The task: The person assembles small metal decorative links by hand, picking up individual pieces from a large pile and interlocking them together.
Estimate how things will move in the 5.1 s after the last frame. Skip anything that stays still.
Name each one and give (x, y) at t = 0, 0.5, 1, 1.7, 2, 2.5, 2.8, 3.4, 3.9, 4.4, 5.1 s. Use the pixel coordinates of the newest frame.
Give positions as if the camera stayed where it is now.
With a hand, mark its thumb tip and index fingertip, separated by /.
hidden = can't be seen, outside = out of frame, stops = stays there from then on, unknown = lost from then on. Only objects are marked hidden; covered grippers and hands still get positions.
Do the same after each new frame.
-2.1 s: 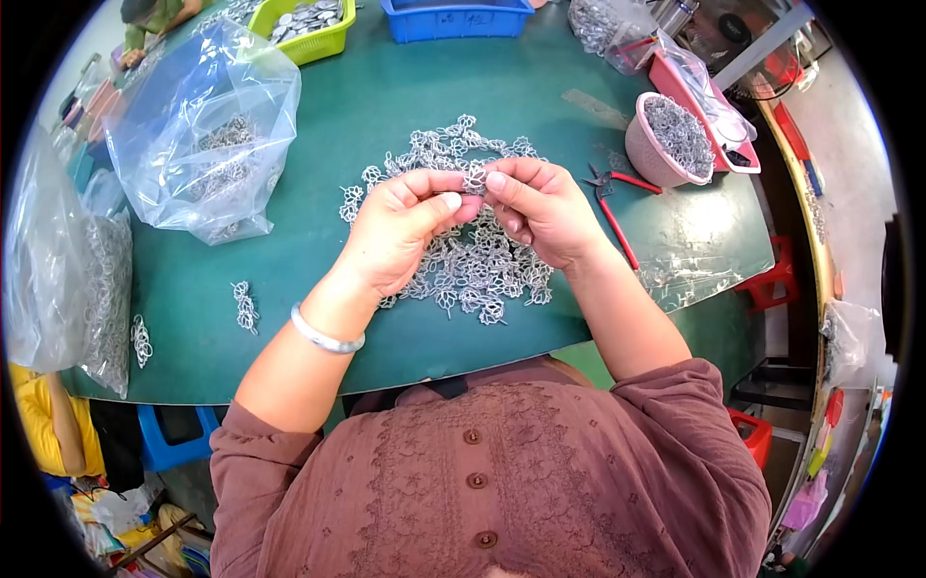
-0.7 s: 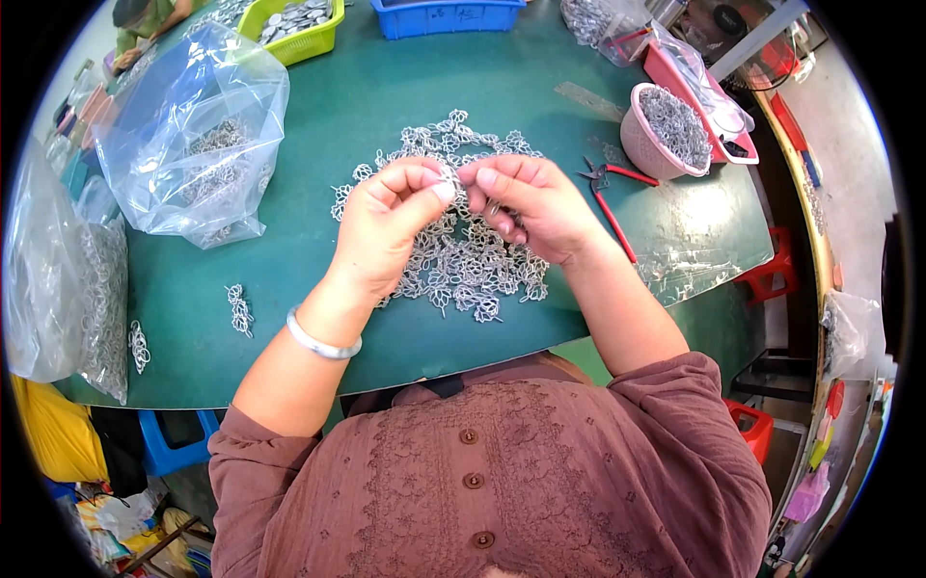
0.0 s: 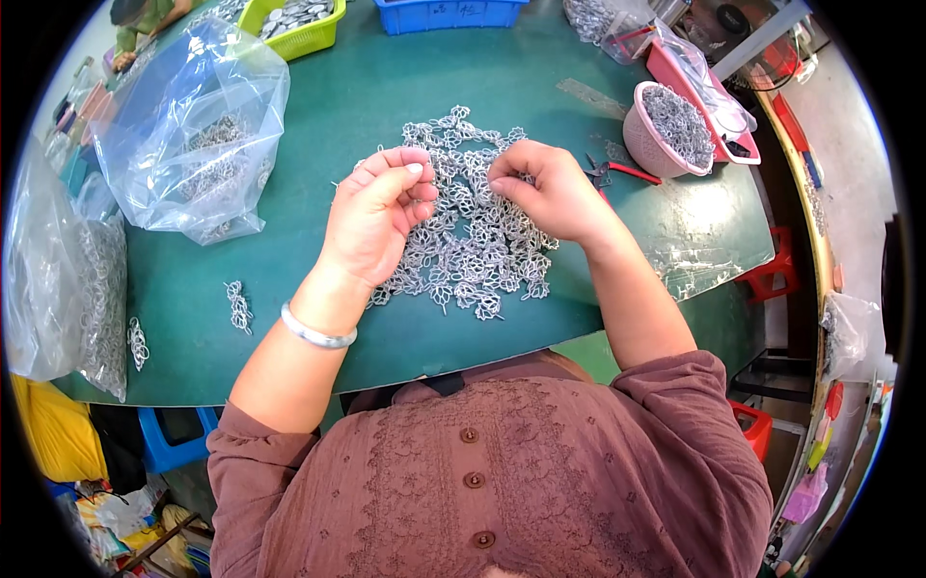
bunch of small metal pieces: (527, 179) (518, 177) (527, 169) (538, 159) (532, 171) (524, 189) (526, 186) (540, 162) hidden hidden hidden
silver filigree link: (483, 185) (470, 187) (467, 191) (445, 176) (417, 195) hidden hidden hidden hidden hidden hidden
silver filigree link: hidden hidden hidden hidden hidden (480, 206) (479, 209) (449, 181) hidden hidden hidden
left hand: (414, 166)/(422, 156) (450, 183)/(460, 190) (454, 187)/(465, 195) (437, 178)/(451, 176) (408, 176)/(417, 162) (448, 191)/(455, 178) (468, 210)/(470, 199) (440, 185)/(449, 180) (409, 174)/(414, 165) (446, 182)/(449, 179) (460, 192)/(460, 193)
right hand: (500, 188)/(497, 182) (489, 183)/(481, 178) (480, 188)/(472, 183) (503, 164)/(493, 155) (497, 201)/(493, 178) (496, 208)/(493, 197) (493, 210)/(493, 199) (506, 169)/(497, 160) (484, 189)/(495, 176) (481, 183)/(471, 176) (478, 183)/(459, 182)

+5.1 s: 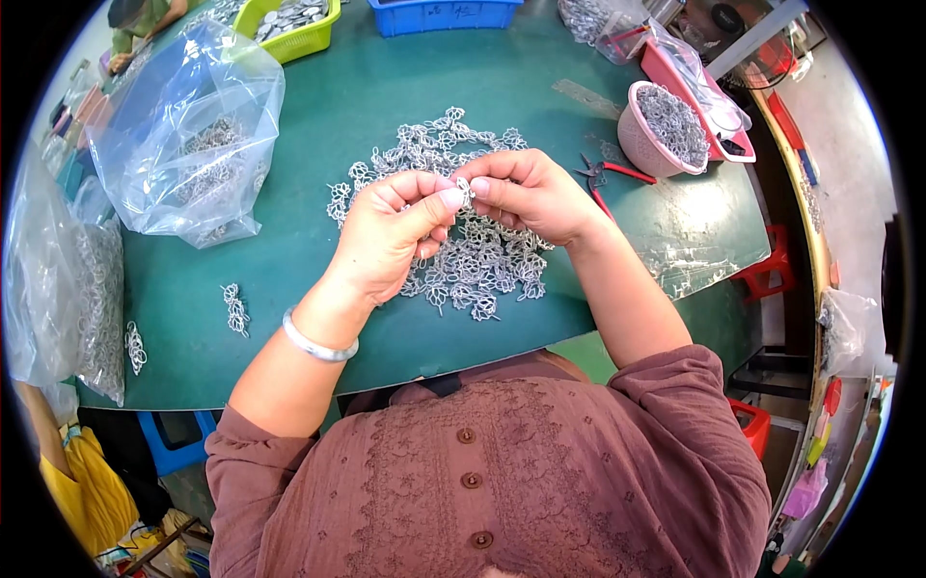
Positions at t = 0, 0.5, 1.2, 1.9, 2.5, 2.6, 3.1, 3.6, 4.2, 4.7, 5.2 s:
bunch of silver filigree links: hidden (405, 212) (402, 213) (408, 218) (417, 232) (416, 233) (421, 236) (421, 225) (412, 202) (415, 209) (427, 232)
bunch of small metal pieces: hidden (532, 156) (518, 170) (505, 182) hidden hidden hidden hidden hidden (514, 191) hidden
silver filigree link: hidden hidden hidden (468, 201) (462, 196) (460, 195) (461, 196) (442, 178) (423, 198) hidden hidden
left hand: (456, 194)/(455, 195) (417, 165)/(429, 173) (418, 165)/(428, 174) (429, 172)/(436, 180) (444, 187)/(447, 195) (443, 189)/(446, 193) (449, 192)/(450, 194) (435, 185)/(439, 180) (406, 172)/(414, 173) (420, 180)/(435, 170) (444, 188)/(458, 199)
right hand: (474, 185)/(455, 184) (544, 123)/(532, 134) (464, 198)/(458, 193) (485, 202)/(486, 195) (482, 196)/(490, 190) (481, 198)/(489, 191) (479, 201)/(484, 194) (493, 186)/(497, 172) (489, 215)/(487, 215) (485, 197)/(486, 191) (481, 196)/(487, 190)

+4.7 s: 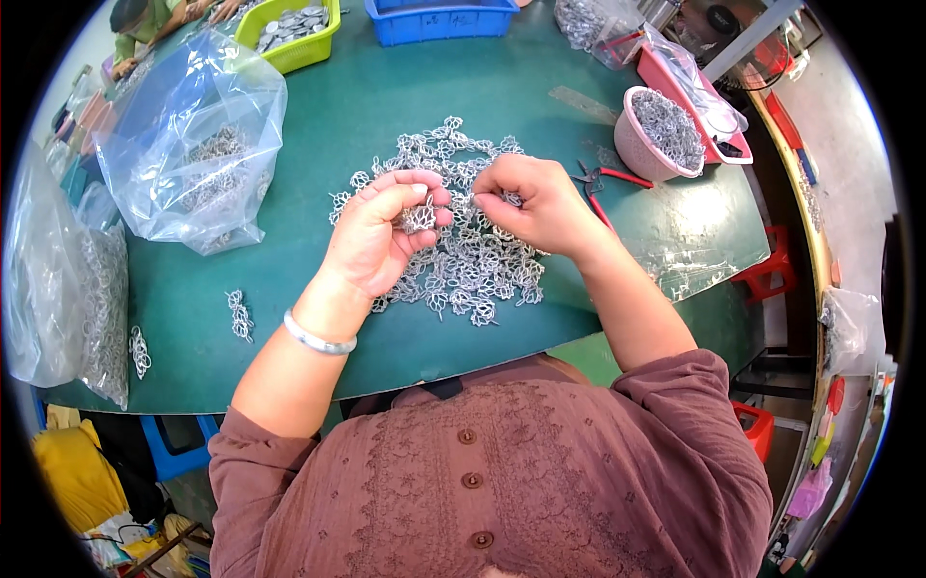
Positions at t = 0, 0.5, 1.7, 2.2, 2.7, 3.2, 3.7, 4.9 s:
bunch of silver filigree links: (415, 217) (426, 239) (430, 234) (393, 207) (398, 216) (423, 237) (410, 230) (401, 218)
bunch of small metal pieces: (511, 198) hidden hidden hidden hidden (500, 173) hidden (524, 168)
silver filigree link: (466, 201) (462, 196) (450, 192) (400, 187) hidden hidden hidden hidden
left hand: (420, 188)/(434, 178) (442, 196)/(456, 206) (436, 196)/(442, 192) (384, 176)/(393, 173) (398, 171)/(412, 169) (437, 184)/(441, 191) (421, 179)/(426, 196) (404, 163)/(429, 183)
right hand: (483, 204)/(484, 198) (479, 203)/(484, 197) (480, 196)/(479, 181) (476, 203)/(472, 194) (482, 200)/(478, 192) (460, 185)/(461, 179) (456, 183)/(459, 189) (517, 124)/(500, 140)

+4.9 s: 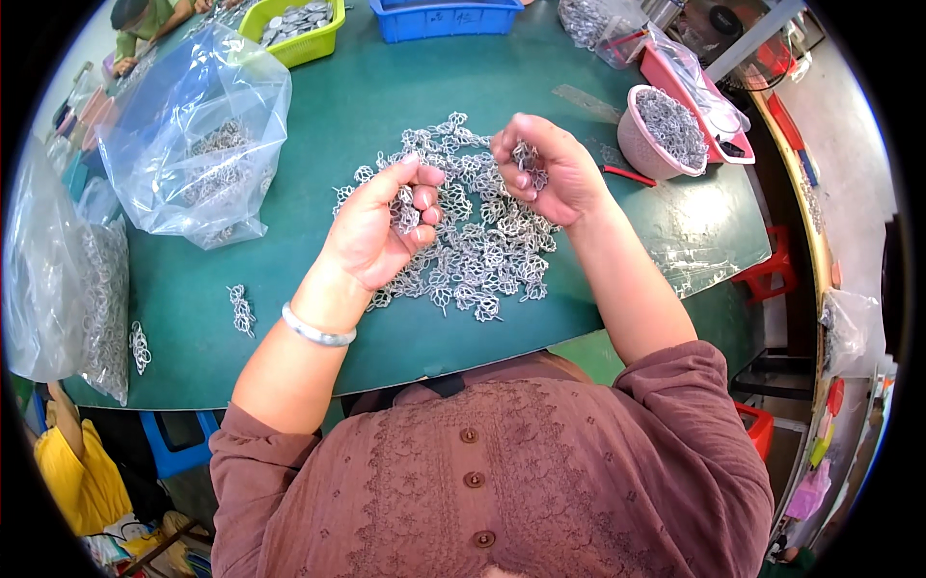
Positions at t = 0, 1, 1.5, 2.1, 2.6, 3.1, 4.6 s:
bunch of silver filigree links: (405, 212) (403, 216) (422, 240) (410, 227) (408, 231) (401, 226) (404, 207)
bunch of small metal pieces: (528, 163) (511, 164) (502, 165) (494, 176) (605, 116) hidden hidden
silver filigree link: hidden hidden (460, 186) (445, 186) (566, 103) hidden hidden
left hand: (408, 158)/(433, 178) (412, 164)/(429, 177) (445, 184)/(444, 194) (426, 174)/(430, 195) (420, 177)/(437, 198) (416, 178)/(428, 192) (400, 162)/(430, 171)
right hand: (521, 120)/(504, 136) (478, 210)/(475, 205) (473, 183)/(475, 185) (458, 189)/(447, 172) (576, 111)/(569, 105) (669, 106)/(663, 94) (596, 199)/(593, 184)

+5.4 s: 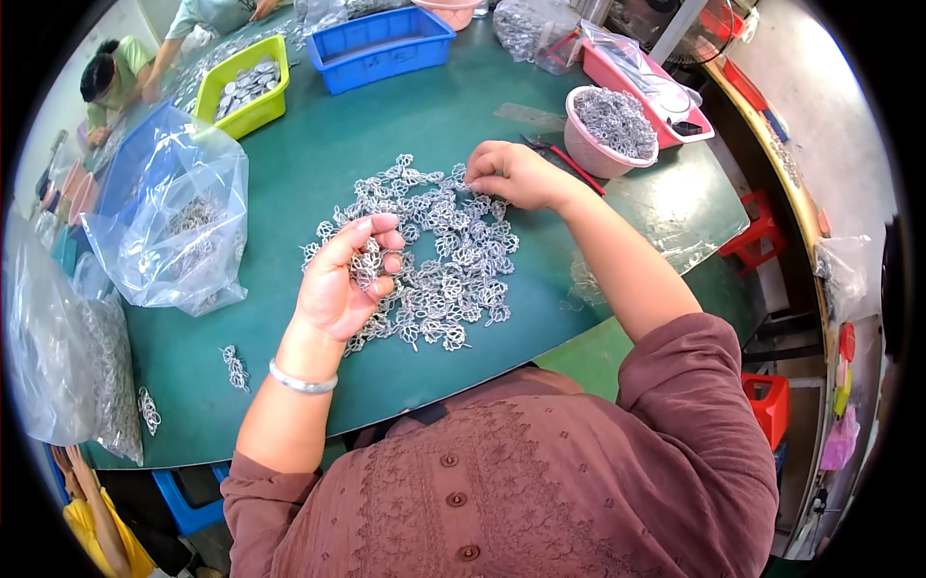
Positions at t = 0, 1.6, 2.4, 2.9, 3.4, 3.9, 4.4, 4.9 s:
left hand: (364, 223)/(388, 221) (373, 224)/(378, 230) (361, 216)/(365, 213) (359, 220)/(369, 218) stops
right hand: (478, 190)/(469, 181) (402, 207)/(392, 198) (391, 200)/(377, 202) (392, 199)/(380, 200) (391, 203)/(382, 204) stops

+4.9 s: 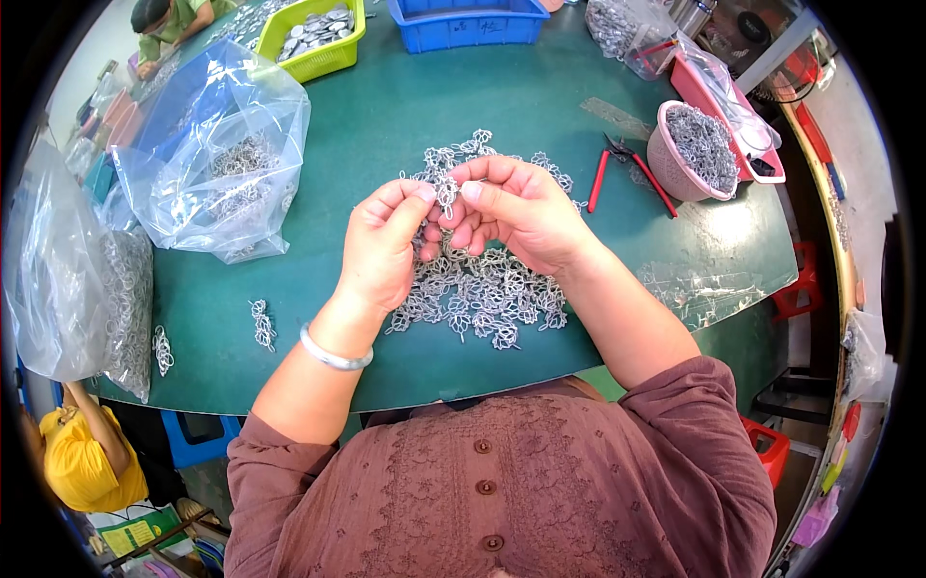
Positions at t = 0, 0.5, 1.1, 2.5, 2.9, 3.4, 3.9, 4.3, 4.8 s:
left hand: (427, 190)/(435, 198) (428, 193)/(436, 194) (430, 196)/(437, 189) (433, 194)/(439, 199) (436, 196)/(444, 199) (443, 202)/(446, 197) (435, 197)/(443, 198) stops
right hand: (471, 183)/(454, 183) (473, 182)/(450, 178) (473, 184)/(452, 175) (462, 202)/(447, 166) (461, 201)/(444, 163) (465, 203)/(454, 150) (463, 203)/(455, 155) (461, 204)/(453, 162) (462, 205)/(457, 154)

